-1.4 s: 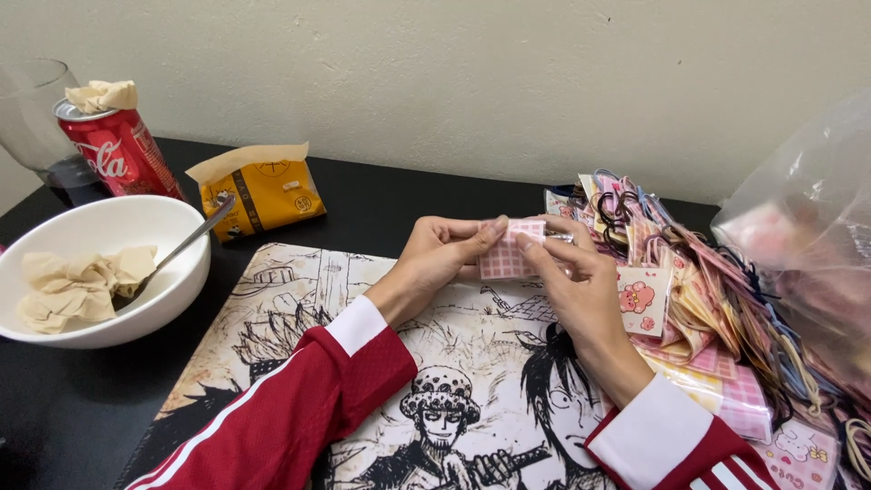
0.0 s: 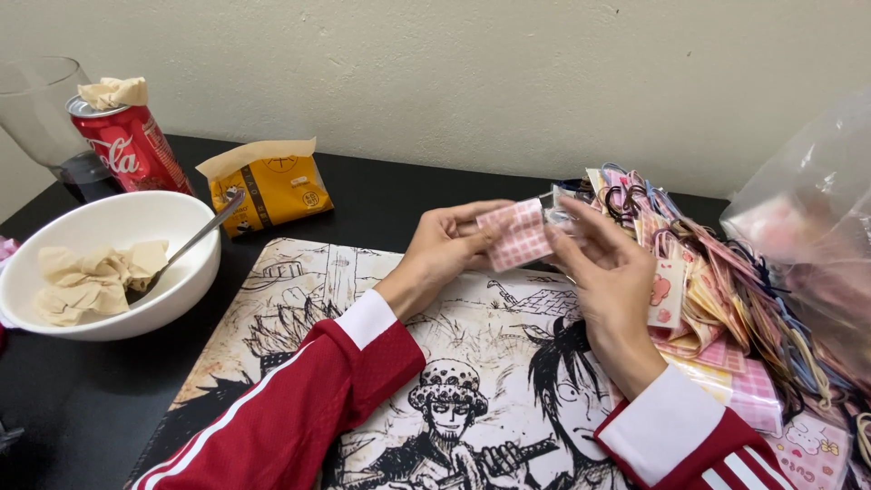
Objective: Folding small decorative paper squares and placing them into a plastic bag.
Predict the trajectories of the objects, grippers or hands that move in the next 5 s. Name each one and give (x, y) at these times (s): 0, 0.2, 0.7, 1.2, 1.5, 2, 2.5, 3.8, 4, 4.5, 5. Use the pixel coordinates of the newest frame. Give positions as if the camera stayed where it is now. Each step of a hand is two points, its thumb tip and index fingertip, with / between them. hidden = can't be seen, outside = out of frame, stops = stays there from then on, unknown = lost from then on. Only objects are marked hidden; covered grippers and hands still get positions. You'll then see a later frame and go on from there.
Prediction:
pink checkered paper square in clear sleeve: (516, 234) (532, 251) (523, 253) (521, 250) (528, 252) (539, 250) (540, 251) (527, 244) (518, 246) (516, 251) (523, 252)
left hand: (509, 226)/(513, 208) (529, 262)/(530, 224) (518, 230)/(519, 220) (513, 231)/(516, 215) (518, 239)/(519, 217) (525, 262)/(525, 234) (531, 270)/(529, 244) (526, 230)/(523, 226) (531, 239)/(530, 232) (530, 238)/(530, 235) (523, 244)/(531, 240)
right hand: (545, 239)/(560, 200) (556, 231)/(585, 189) (551, 231)/(574, 215) (578, 207)/(554, 224) (557, 219)/(557, 222) (566, 216)/(568, 218) (565, 219)/(571, 217) (553, 231)/(557, 225) (548, 243)/(547, 228) (545, 247)/(543, 235) (550, 243)/(548, 230)

